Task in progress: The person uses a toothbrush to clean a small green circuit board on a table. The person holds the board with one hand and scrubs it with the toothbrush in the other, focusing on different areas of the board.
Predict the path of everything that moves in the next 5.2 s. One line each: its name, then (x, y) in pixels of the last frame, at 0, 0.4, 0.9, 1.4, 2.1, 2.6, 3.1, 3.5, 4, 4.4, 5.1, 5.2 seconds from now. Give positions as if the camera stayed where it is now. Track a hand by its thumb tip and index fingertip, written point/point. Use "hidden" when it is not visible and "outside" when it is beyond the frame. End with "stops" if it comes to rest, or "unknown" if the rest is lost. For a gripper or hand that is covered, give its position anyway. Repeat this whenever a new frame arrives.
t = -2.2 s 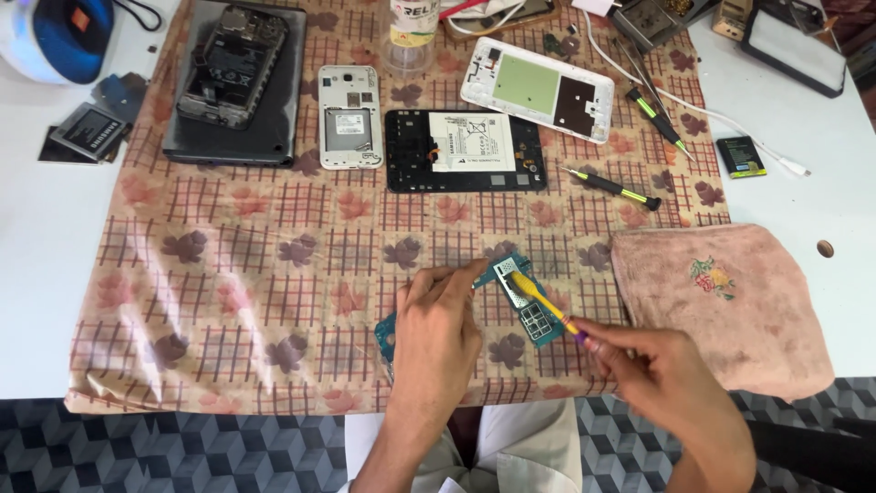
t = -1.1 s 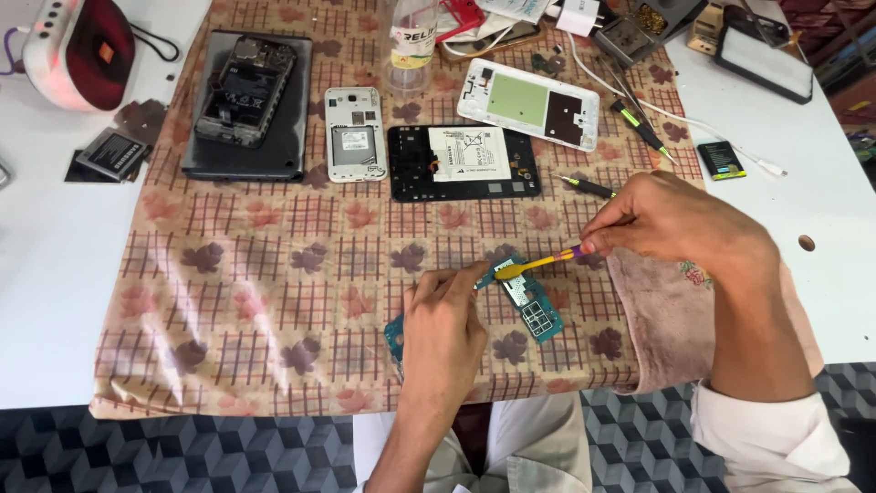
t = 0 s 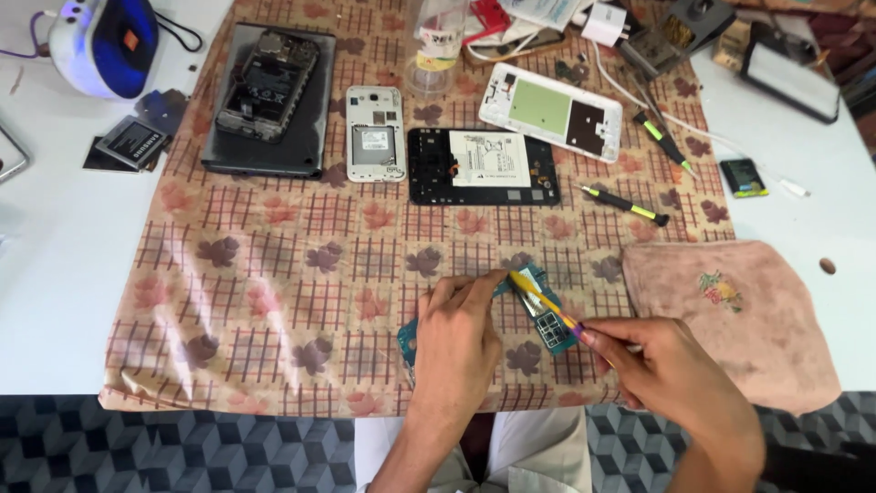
yellow toothbrush with purple grip: (563, 316) (559, 334) (562, 328) (561, 329) (558, 325) (561, 324) (552, 349) (570, 365) (604, 324) (595, 310) (594, 317) (592, 326)
left hand: (477, 324)/(496, 271) (478, 320)/(497, 270) (480, 313)/(495, 270) (479, 316)/(495, 270) (479, 314)/(497, 270) (479, 314)/(494, 268) (478, 319)/(496, 270) (480, 319)/(501, 270) (484, 333)/(518, 276) (500, 320)/(522, 292) (493, 336)/(526, 310) (493, 334)/(524, 308)
right hand: (588, 344)/(578, 334) (582, 368)/(571, 346) (579, 356)/(582, 363) (581, 350)/(585, 361) (573, 347)/(583, 359) (575, 345)/(582, 356) (562, 380)/(568, 379) (591, 398)/(590, 392) (651, 333)/(634, 316) (623, 310)/(614, 300) (639, 340)/(620, 322) (629, 358)/(610, 342)

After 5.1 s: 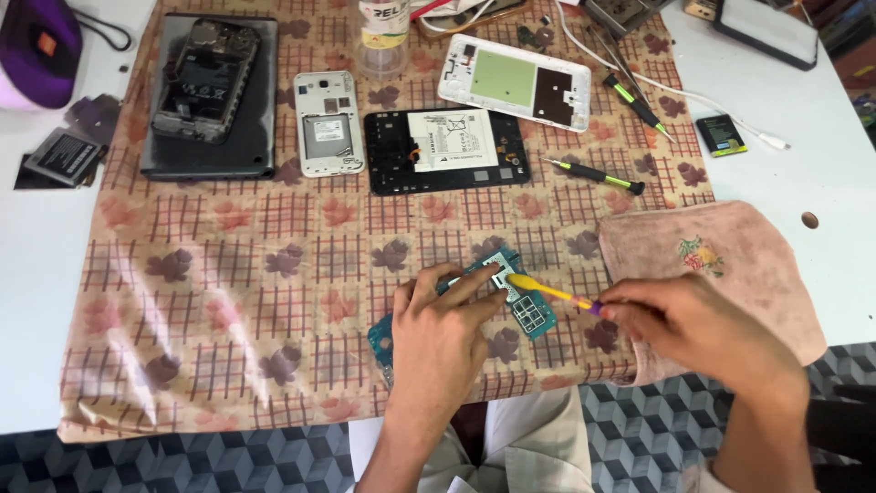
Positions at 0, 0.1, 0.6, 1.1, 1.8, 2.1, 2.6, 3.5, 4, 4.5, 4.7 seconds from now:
yellow toothbrush with purple grip: (575, 300) (573, 310) (558, 329) (576, 332) (574, 320) (578, 342) (616, 334) (567, 317) (548, 297) (558, 306) (546, 295)
small blue-green circuit board: (478, 275) (477, 273) (474, 276) (479, 274) (480, 289) (491, 310) (498, 306) (487, 286) (478, 280) stops
left hand: (470, 327)/(502, 298) (470, 325)/(501, 296) (481, 324)/(505, 296) (479, 332)/(510, 299) (479, 343)/(512, 309) (496, 352)/(523, 326) (492, 351)/(525, 319) (484, 338)/(517, 305) (482, 340)/(507, 308) (480, 335)/(507, 302) (478, 330)/(506, 300)
right hand: (620, 322)/(602, 304) (610, 341)/(592, 325) (580, 355)/(577, 358) (584, 353)/(582, 354) (594, 343)/(595, 352) (592, 356)/(597, 362) (637, 363)/(624, 356) (588, 357)/(552, 297) (571, 338)/(544, 284) (583, 335)/(550, 284) (580, 327)/(547, 277)

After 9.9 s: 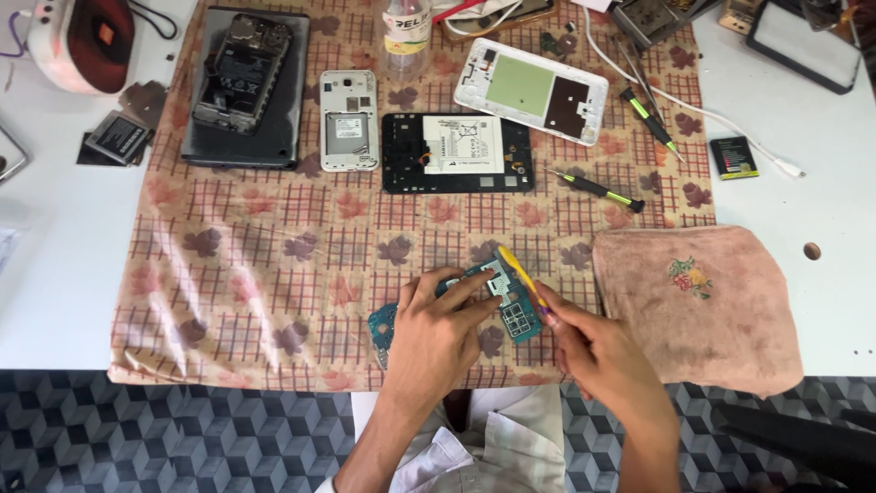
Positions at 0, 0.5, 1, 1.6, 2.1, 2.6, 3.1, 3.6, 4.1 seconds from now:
yellow toothbrush with purple grip: (535, 294) (544, 307) (536, 293) (555, 288) (552, 273) (522, 238) (529, 232) (520, 233) (536, 263)
small blue-green circuit board: (471, 281) (471, 278) (468, 280) (468, 278) (461, 263) (455, 241) (457, 235) (457, 234) (465, 253)
left hand: (467, 326)/(493, 303) (468, 321)/(494, 301) (469, 321)/(492, 301) (484, 313)/(491, 298) (477, 309)/(476, 268) (485, 293)/(473, 250) (481, 288)/(474, 245) (486, 293)/(475, 247) (479, 301)/(483, 267)
right hand: (555, 327)/(537, 285) (568, 343)/(545, 297) (561, 331)/(543, 291) (572, 307)/(560, 285) (572, 301)/(563, 277) (546, 263)/(537, 254) (547, 262)/(533, 248) (541, 266)/(529, 257) (550, 295)/(532, 270)

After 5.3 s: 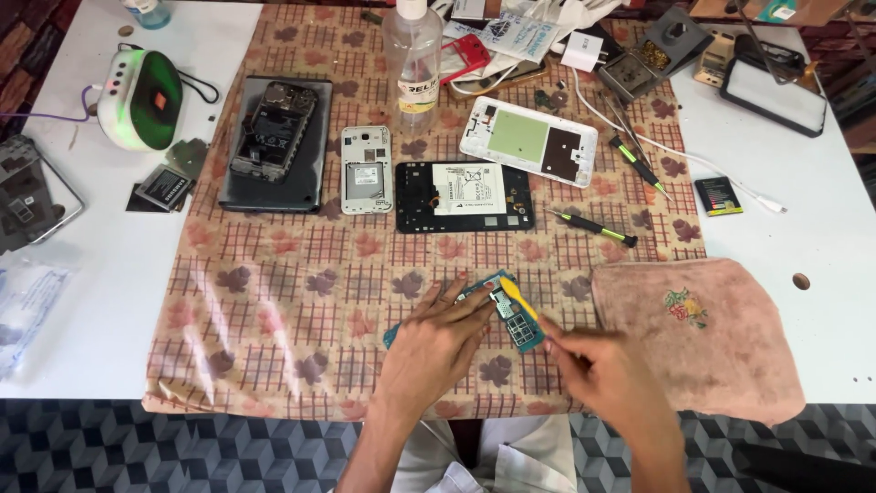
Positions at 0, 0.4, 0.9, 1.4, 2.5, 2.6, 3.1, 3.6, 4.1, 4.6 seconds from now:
yellow toothbrush with purple grip: (538, 319) (543, 319) (547, 347) (548, 360) (560, 373) (550, 359) (547, 385) (549, 356) (550, 355) (542, 339)
left hand: (481, 329)/(490, 309) (482, 334)/(495, 303) (497, 347)/(494, 309) (499, 347)/(495, 308) (508, 379)/(496, 304) (509, 383)/(495, 305) (507, 379)/(494, 306) (508, 375)/(493, 303) stops
right hand: (554, 353)/(542, 330) (554, 347)/(549, 320) (553, 371)/(541, 342) (562, 386)/(546, 355) (580, 403)/(560, 372) (564, 386)/(553, 357) (562, 412)/(548, 378) (564, 386)/(552, 357) (566, 384)/(552, 353) (566, 383)/(555, 346)

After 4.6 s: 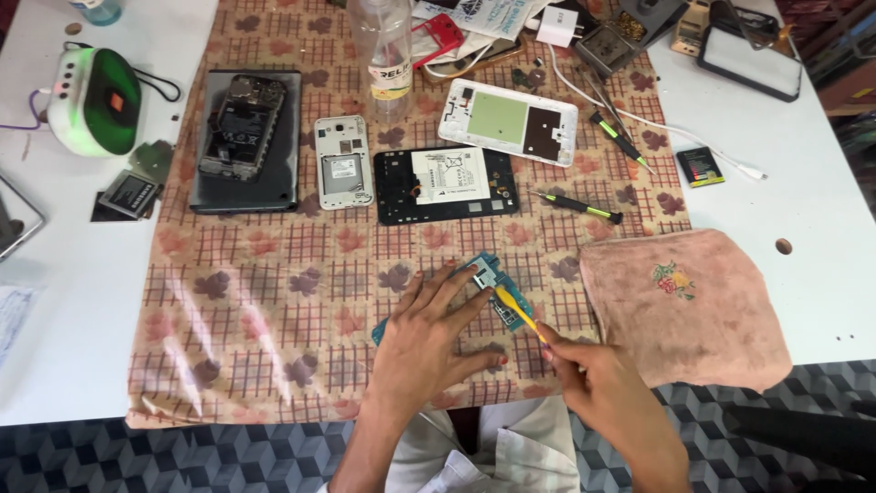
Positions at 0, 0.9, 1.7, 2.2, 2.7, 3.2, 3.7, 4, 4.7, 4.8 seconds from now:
yellow toothbrush with purple grip: (534, 327) (541, 336) (547, 351) (537, 340) (551, 343) (555, 353) (551, 359) (556, 344) (548, 320) (541, 310)
right hand: (561, 370)/(548, 334) (567, 369)/(545, 337) (560, 373)/(543, 342) (561, 372)/(547, 341) (567, 373)/(549, 341) (585, 383)/(564, 353) (585, 386)/(558, 350) (580, 374)/(557, 335) (566, 344)/(548, 316) (560, 336)/(540, 310)

